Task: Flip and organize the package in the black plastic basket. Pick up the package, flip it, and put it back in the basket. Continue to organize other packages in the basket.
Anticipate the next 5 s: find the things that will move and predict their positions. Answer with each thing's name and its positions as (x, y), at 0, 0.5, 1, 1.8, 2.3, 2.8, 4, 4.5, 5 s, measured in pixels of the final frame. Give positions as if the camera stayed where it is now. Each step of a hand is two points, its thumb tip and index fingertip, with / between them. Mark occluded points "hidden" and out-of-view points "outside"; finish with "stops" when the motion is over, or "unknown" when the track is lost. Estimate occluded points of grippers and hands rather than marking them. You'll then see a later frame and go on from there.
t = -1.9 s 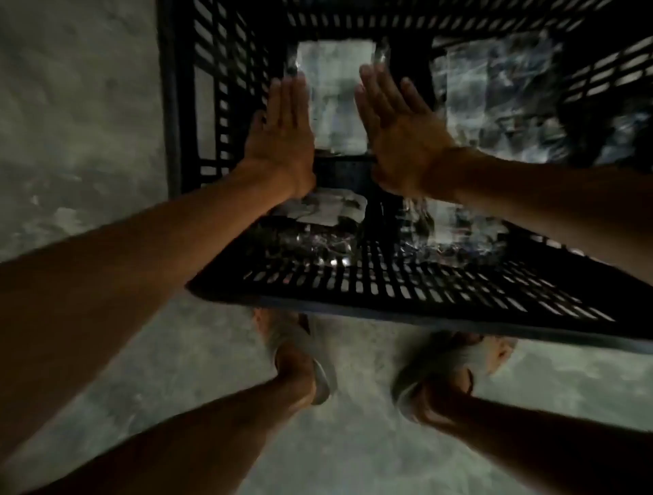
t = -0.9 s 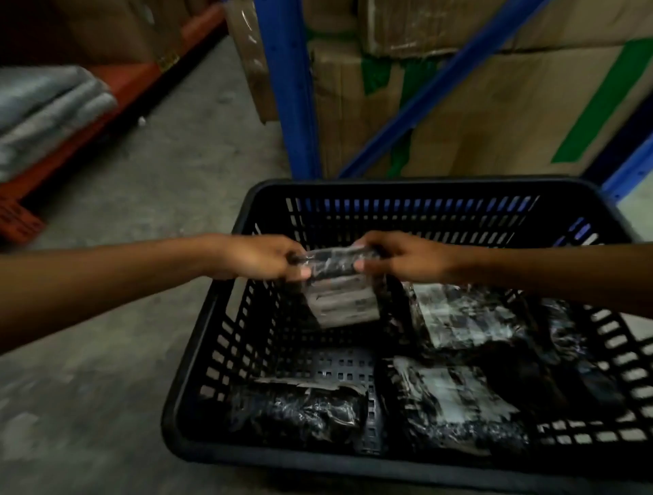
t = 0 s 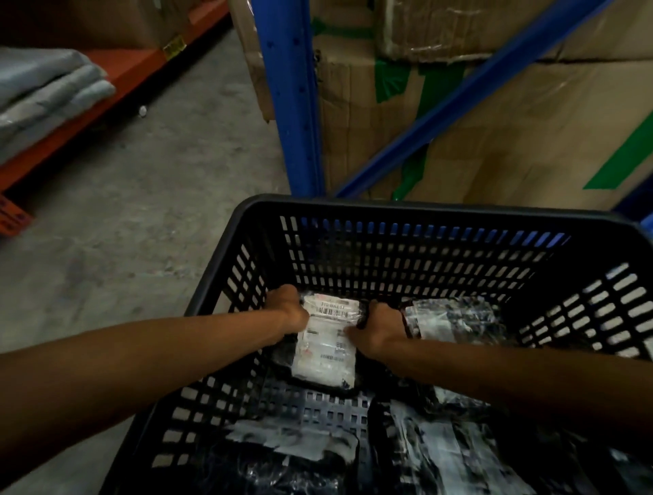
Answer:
black wrapped package with white label: (286, 459) (286, 459) (301, 456) (321, 322) (320, 332) (306, 381) stops
black wrapped package with white label: (459, 332) (459, 332) (459, 332) (459, 332) (459, 332) (452, 341) (324, 304) (317, 310) (316, 307)
black wrapped package with white label: hidden hidden hidden hidden hidden hidden (439, 372) (439, 372) (442, 344)
left hand: (300, 308)/(293, 305) (274, 410)/(280, 414) (252, 493)/(255, 449) (299, 303)/(293, 297) (338, 332)/(308, 276) (426, 397)/(448, 324) (309, 302)/(277, 255) (309, 300)/(301, 243) (394, 363)/(407, 310)
right hand: (346, 325)/(360, 315) (324, 442)/(315, 394) (321, 489)/(310, 450) (337, 323)/(345, 305) (402, 319)/(404, 283) (502, 362)/(479, 324) (334, 298)/(348, 279) (366, 294)/(360, 294) (467, 372)/(450, 328)

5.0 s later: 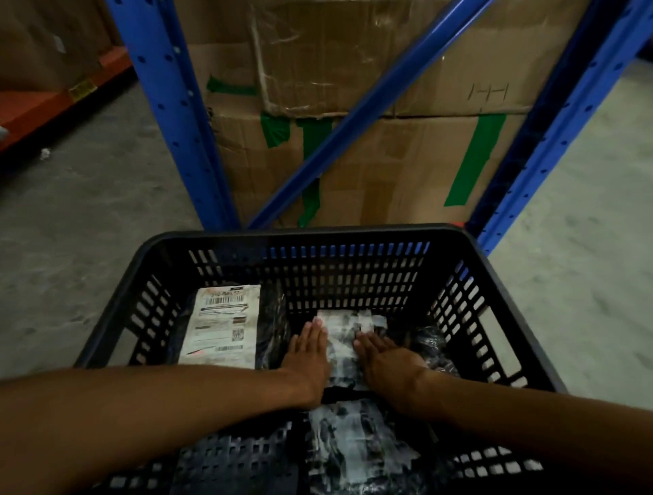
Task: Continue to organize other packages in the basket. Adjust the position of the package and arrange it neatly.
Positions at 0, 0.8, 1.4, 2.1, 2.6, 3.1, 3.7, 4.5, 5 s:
black wrapped package with white label: (348, 347) (357, 334) (339, 326) (340, 355) (340, 356) (340, 356) hidden hidden hidden
black wrapped package with white label: (359, 446) (359, 446) (359, 446) (359, 446) (359, 446) (350, 449) (346, 368) (335, 342) (336, 348)
left hand: (311, 372)/(320, 323) (339, 354)/(342, 319) (309, 262)/(294, 277) unknown
right hand: (371, 368)/(356, 332) (387, 377)/(381, 343) (359, 314)/(366, 297) (350, 335)/(383, 310) (372, 384)/(364, 353) (402, 492)/(375, 434) (371, 356)/(386, 312) (354, 328)/(375, 286) (451, 396)/(421, 373)

